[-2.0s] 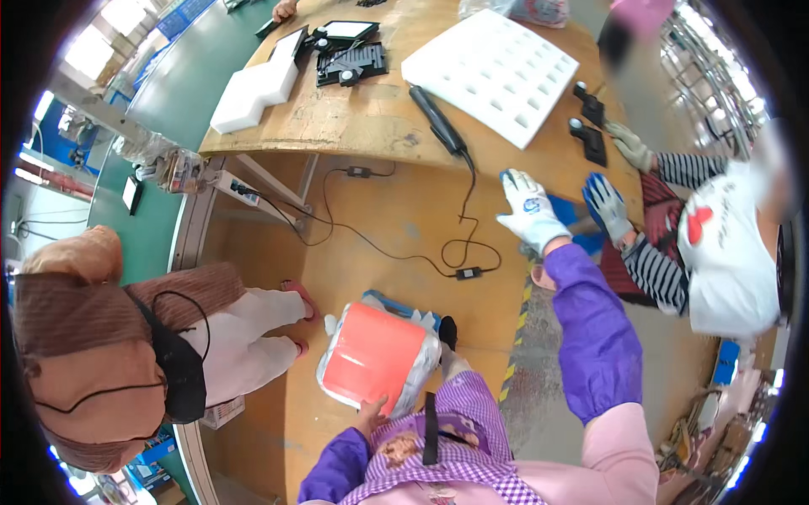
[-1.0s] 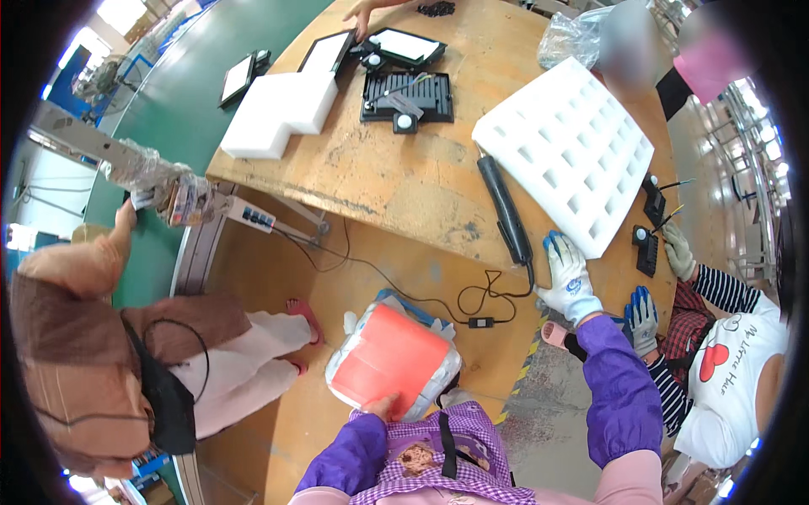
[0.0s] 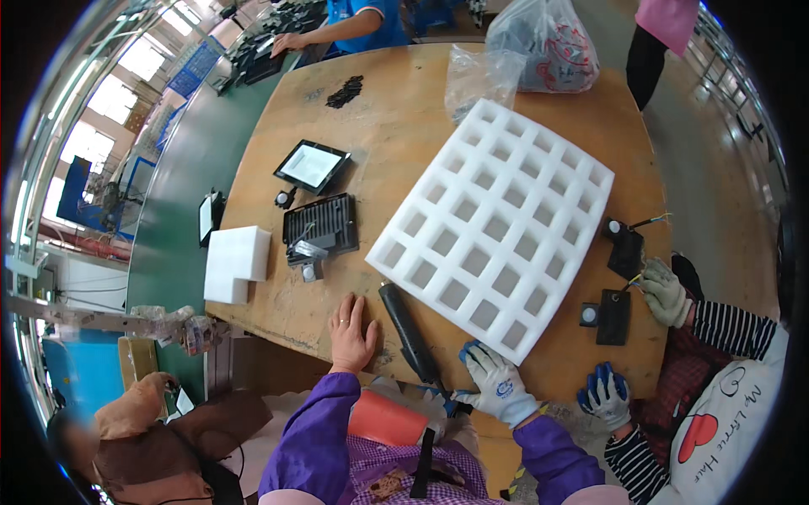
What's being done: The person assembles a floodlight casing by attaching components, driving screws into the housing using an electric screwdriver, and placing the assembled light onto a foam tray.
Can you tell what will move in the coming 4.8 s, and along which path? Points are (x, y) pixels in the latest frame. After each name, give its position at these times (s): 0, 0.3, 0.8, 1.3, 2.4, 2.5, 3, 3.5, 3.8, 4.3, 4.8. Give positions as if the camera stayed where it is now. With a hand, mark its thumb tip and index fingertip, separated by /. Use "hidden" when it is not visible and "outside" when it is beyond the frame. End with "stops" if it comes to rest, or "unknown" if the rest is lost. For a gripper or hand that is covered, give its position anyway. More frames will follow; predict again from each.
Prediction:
black electric screwdriver: (410, 335) (410, 335) (401, 321) (382, 353) (337, 385) (341, 386) (375, 371) (402, 400) (402, 413) (384, 421) (377, 427)
black ribbed floodlight with sensor and wires: (320, 229) (320, 229) (320, 229) (320, 229) (320, 229) (320, 229) (320, 229) (317, 233) (339, 315) (342, 334) (344, 330)
left hand: (373, 324)/(360, 300) (371, 326)/(357, 301) (377, 326)/(360, 298) (373, 333)/(386, 323) (330, 360)/(341, 357) (334, 360)/(344, 358) (380, 371)/(386, 354) (329, 271)/(325, 257) (311, 344)/(313, 339) (329, 374)/(341, 353) (326, 359)/(350, 347)
right hand: (454, 394)/(466, 353) (417, 395)/(448, 348) (404, 378)/(434, 336) (393, 393)/(412, 372) (363, 413)/(358, 403) (367, 414)/(361, 403) (373, 400)/(394, 379) (393, 434)/(407, 399) (403, 447)/(406, 414) (391, 447)/(388, 424) (375, 450)/(375, 433)

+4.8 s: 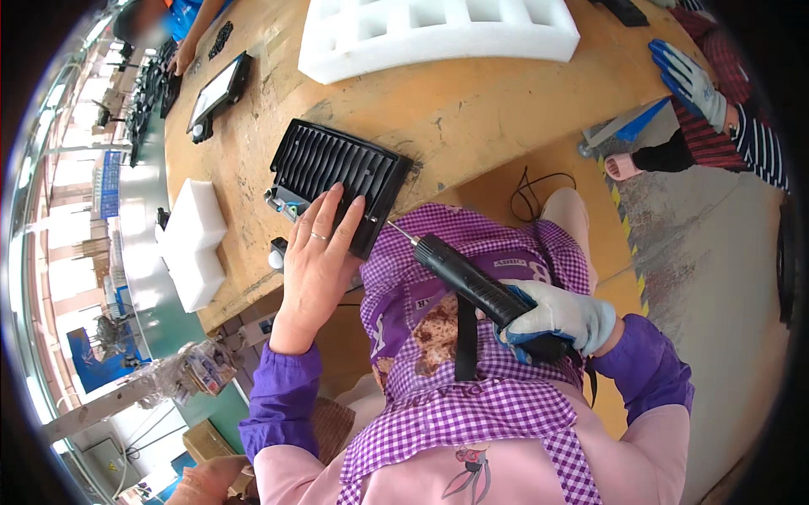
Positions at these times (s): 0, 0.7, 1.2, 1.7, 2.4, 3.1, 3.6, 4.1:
left hand: (347, 257)/(359, 199) (413, 306)/(395, 253) (468, 263)/(474, 265) (379, 280)/(365, 256) (375, 265)/(362, 210) stops
right hand: (504, 337)/(484, 317) (520, 329)/(480, 326) (498, 339)/(495, 285) (503, 337)/(495, 301) stops

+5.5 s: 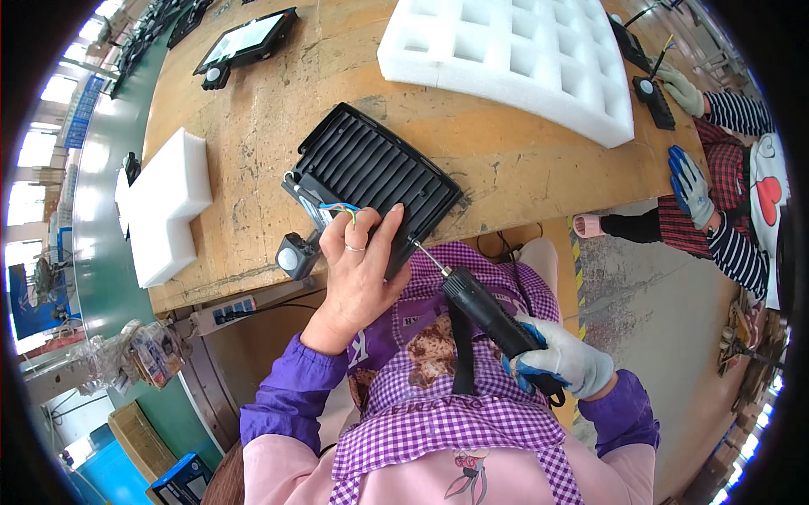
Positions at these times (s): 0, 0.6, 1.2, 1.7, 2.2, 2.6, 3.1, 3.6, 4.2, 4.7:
black electric screwdriver: (493, 322) (494, 321) (495, 324) (496, 320) (495, 319) (496, 319) (498, 318) (501, 319) (504, 309) (504, 306)
left hand: (396, 267)/(399, 211) (402, 260)/(398, 211) (406, 257)/(400, 210) (410, 259)/(409, 216) (410, 257)/(412, 228) (409, 254)/(416, 234) (407, 252)/(413, 234) (408, 250)/(417, 236) (409, 241)/(418, 230) (411, 240)/(417, 229)
right hand: (514, 364)/(500, 344) (518, 365)/(500, 344) (525, 358)/(498, 350) (518, 367)/(500, 338) (515, 364)/(500, 336) (515, 365)/(500, 335) (517, 364)/(501, 333) (518, 362)/(501, 331) (528, 354)/(504, 320) (524, 349)/(505, 319)

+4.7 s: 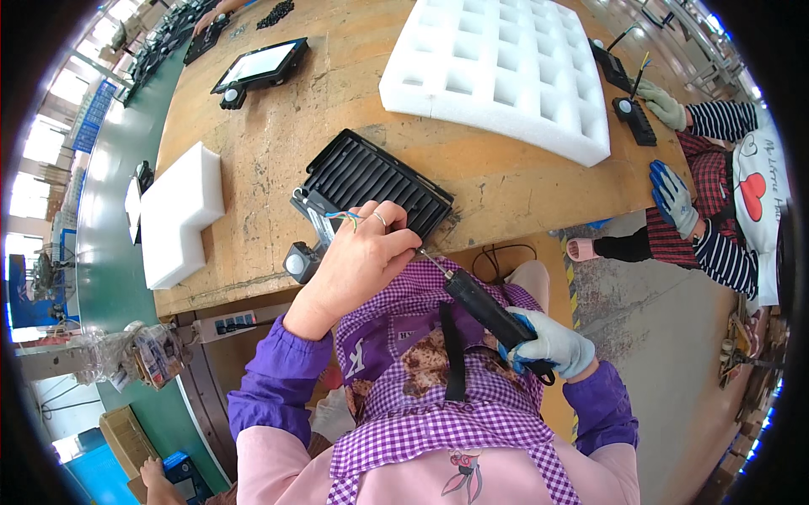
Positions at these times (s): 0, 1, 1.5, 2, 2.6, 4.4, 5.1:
black electric screwdriver: (493, 318) (488, 315) (458, 309) (480, 298) (484, 295) (489, 171) (489, 171)
black ribbed floodlight with sensor and wires: (373, 198) (365, 190) (365, 180) (360, 178) (356, 178) (361, 180) (346, 191)
small silver screw: hidden hidden hidden hidden hidden (408, 228) (371, 211)
left hand: (406, 255)/(411, 244) (411, 258)/(410, 250) (418, 232)/(411, 224) (402, 233)/(405, 221) (389, 231)/(396, 218) (394, 234)/(400, 222) (357, 225)/(355, 209)
right hand: (513, 357)/(495, 331) (518, 353)/(495, 319) (470, 304)/(446, 280) (506, 316)/(488, 294) (503, 326)/(491, 310) (418, 237)/(423, 230) (383, 220)/(381, 208)

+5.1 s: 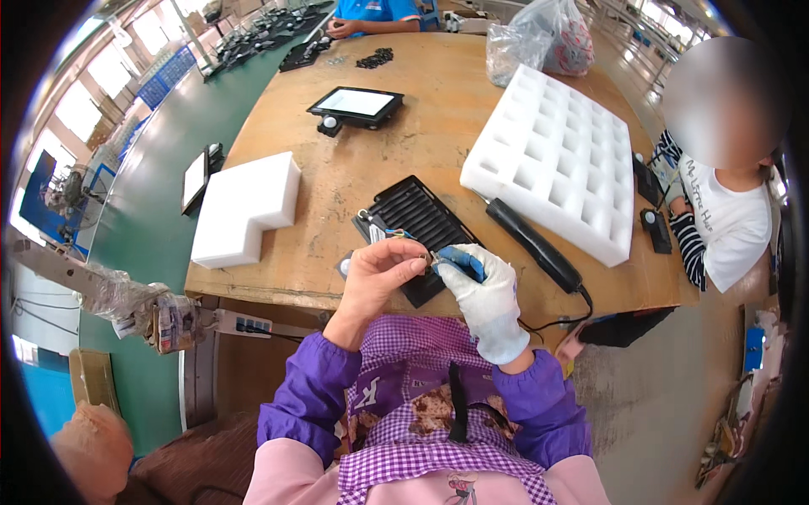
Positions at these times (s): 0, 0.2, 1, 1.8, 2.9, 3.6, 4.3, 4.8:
small silver screw: (432, 259) (422, 256) (427, 239) (438, 219) (395, 154) (384, 152) stops
left hand: (419, 266)/(420, 253) (406, 266)/(406, 252) (381, 255)/(380, 245) (348, 241)/(346, 231) (338, 184)/(340, 179) (377, 154)/(378, 154) (392, 174)/(391, 176) (393, 176)/(391, 176)
right hand: (442, 268)/(441, 258) (433, 263)/(432, 254) (435, 246)/(430, 242) (442, 224)/(438, 223) (399, 156)/(403, 157) (412, 167)/(419, 167) (385, 72)/(384, 67) (380, 69)/(380, 70)

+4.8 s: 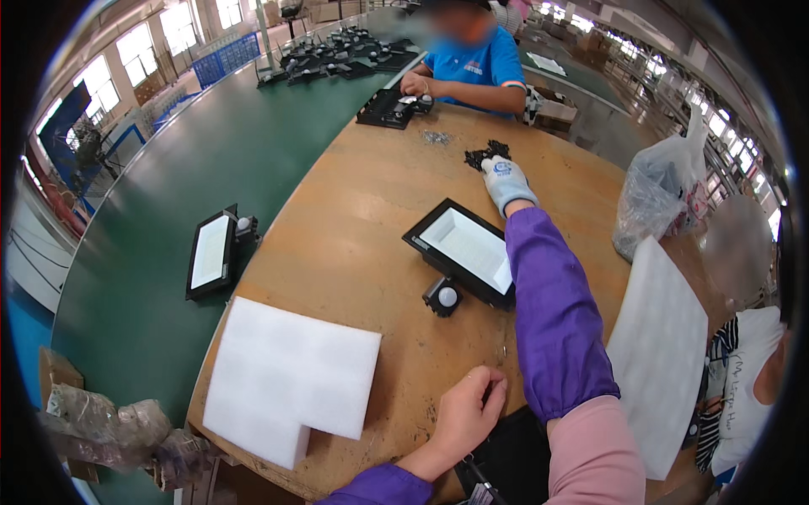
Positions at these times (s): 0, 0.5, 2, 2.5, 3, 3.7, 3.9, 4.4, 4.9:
black electric screwdriver: outside outside outside outside outside (607, 484) (607, 487) outside outside
small black screw: hidden (496, 168) (578, 475) outside outside outside (541, 503) (538, 498) outside
left hand: (503, 384)/(498, 380) (503, 387)/(500, 384) (456, 390)/(460, 383) outside outside outside (532, 503)/(541, 504) (533, 495)/(536, 499) (544, 504)/outside
right hand: (490, 169)/(486, 168) (503, 175)/(501, 172) (584, 481)/(580, 468) outside outside (586, 489)/(620, 457) (588, 490)/(615, 460) outside outside

